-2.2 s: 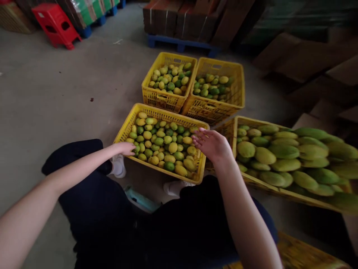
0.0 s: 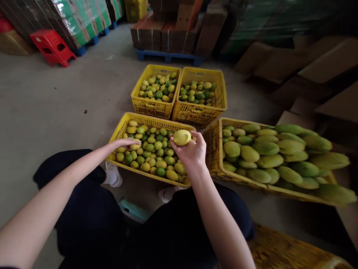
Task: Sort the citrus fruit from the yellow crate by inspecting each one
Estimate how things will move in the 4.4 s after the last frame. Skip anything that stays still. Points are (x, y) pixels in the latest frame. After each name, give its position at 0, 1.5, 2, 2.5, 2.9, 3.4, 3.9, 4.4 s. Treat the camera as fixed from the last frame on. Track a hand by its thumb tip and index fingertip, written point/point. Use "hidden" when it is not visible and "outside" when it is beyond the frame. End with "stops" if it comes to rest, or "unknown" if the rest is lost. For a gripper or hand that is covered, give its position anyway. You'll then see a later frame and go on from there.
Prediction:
oval yellow lemon: (182, 137) (160, 136) (165, 134) (174, 125) (170, 126) (169, 126) (150, 122) (136, 120)
plump yellow lemon: hidden (147, 128) (149, 123) (155, 120) (151, 121) (141, 127) (148, 130) (158, 121)
left hand: (142, 139)/(140, 139) (146, 116)/(154, 130) (146, 116)/(156, 124) (158, 133)/(156, 113) (150, 125)/(155, 111) (141, 114)/(147, 118) (147, 118)/(157, 111) (130, 108)/(136, 111)
right hand: (190, 128)/(185, 131) (162, 122)/(157, 127) (167, 123)/(163, 128) (166, 128)/(177, 116) (159, 132)/(175, 120) (173, 122)/(172, 124) (143, 131)/(152, 116) (145, 127)/(161, 112)

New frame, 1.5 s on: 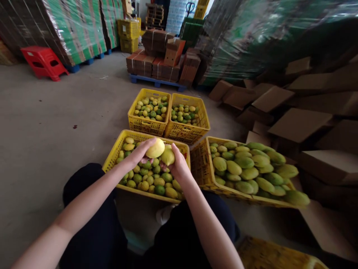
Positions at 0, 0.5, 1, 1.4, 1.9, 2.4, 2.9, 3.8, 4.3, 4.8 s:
oval yellow lemon: (168, 156) (169, 154) (179, 146) (176, 147) (175, 147) (156, 143) (141, 140) (147, 140) (148, 137) (155, 145)
plump yellow lemon: (156, 149) (154, 143) (162, 142) (159, 142) (147, 146) (153, 150) (164, 142) (163, 143) (172, 144) (170, 150)
left hand: (156, 138)/(160, 151) (150, 136)/(160, 144) (166, 153)/(162, 135) (160, 147)/(161, 134) (147, 135)/(153, 139) (153, 139)/(160, 132) (136, 129)/(142, 132) (137, 122)/(147, 120) (147, 131)/(152, 127) (149, 134)/(157, 128)
right hand: (170, 143)/(163, 148) (170, 143)/(167, 148) (171, 149)/(181, 138) (167, 152)/(180, 142) (179, 144)/(177, 145) (150, 151)/(157, 136) (153, 148)/(166, 134) (154, 146)/(164, 132) (177, 136)/(171, 136) (178, 140)/(176, 138)

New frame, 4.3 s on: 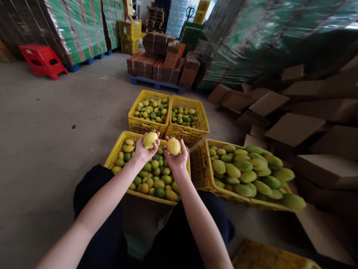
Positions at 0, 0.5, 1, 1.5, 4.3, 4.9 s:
oval yellow lemon: (150, 140) (156, 147) (157, 147) (156, 147) hidden hidden
plump yellow lemon: (173, 146) (171, 153) (172, 152) (171, 153) (199, 122) hidden
left hand: (148, 134)/(154, 130) (151, 136)/(159, 131) (151, 136)/(159, 130) (152, 137)/(160, 132) (143, 161)/(141, 153) (137, 166)/(137, 159)
right hand: (179, 139)/(173, 139) (180, 143)/(177, 141) (182, 145)/(177, 138) (178, 145)/(176, 141) (202, 130)/(192, 130) (158, 169)/(159, 162)

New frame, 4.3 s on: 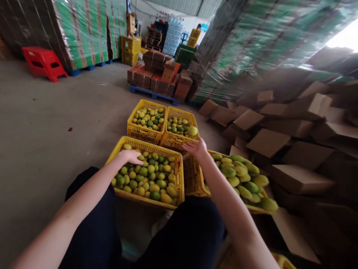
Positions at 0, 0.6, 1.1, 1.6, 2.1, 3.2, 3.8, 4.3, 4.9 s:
pale green lemon: hidden hidden hidden (140, 155) (140, 155) (157, 144) (156, 147) (153, 149) (148, 151)
golden yellow lemon: hidden hidden hidden hidden hidden (172, 146) (171, 149) (169, 153) (172, 156)
left hand: (142, 163)/(140, 156) (136, 168)/(136, 162) (139, 168)/(141, 152) (140, 161)/(140, 153) (139, 162)/(140, 154) (159, 151)/(156, 137) (152, 151)/(160, 141) (152, 143)/(157, 144) (147, 144)/(154, 140)
right hand: (195, 139)/(186, 138) (154, 173)/(155, 167) (148, 159)/(146, 162) (147, 173)/(147, 174) (145, 187)/(147, 182) (166, 151)/(175, 143) (166, 153)/(174, 145) (171, 148)/(167, 144) (174, 145)/(174, 147)

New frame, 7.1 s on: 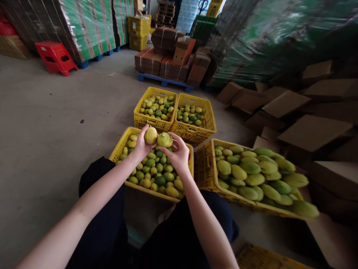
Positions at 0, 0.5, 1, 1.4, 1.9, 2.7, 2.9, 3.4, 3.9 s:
pale green lemon: (164, 140) (166, 139) (168, 139) (174, 138) (176, 137) (177, 137) (174, 139) (179, 148) (178, 145)
golden yellow lemon: (150, 135) (151, 137) (152, 139) (155, 137) (157, 132) (161, 135) (158, 138) (155, 144) (155, 139)
left hand: (148, 125)/(151, 127) (150, 127)/(154, 129) (147, 132)/(156, 135) (155, 130)/(159, 131) (164, 136)/(156, 125) (162, 145)/(161, 129) (156, 132)/(159, 128) (156, 132)/(163, 136) (150, 132)/(160, 132)
right hand: (159, 147)/(167, 134) (160, 145)/(169, 134) (162, 144)/(171, 135) (171, 140)/(177, 136) (170, 140)/(180, 135) (172, 145)/(181, 134) (170, 143)/(175, 132) (183, 137)/(175, 139) (184, 136)/(175, 137)

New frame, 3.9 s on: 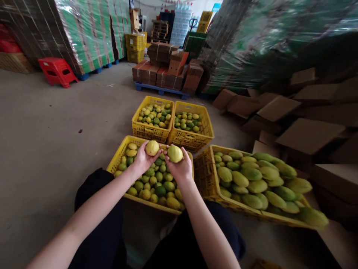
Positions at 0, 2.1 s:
pale green lemon: (175, 154) (166, 120)
golden yellow lemon: (152, 148) (136, 141)
left hand: (147, 141)/(157, 141) (132, 134)/(136, 127)
right hand: (181, 145)/(172, 145) (171, 131)/(168, 132)

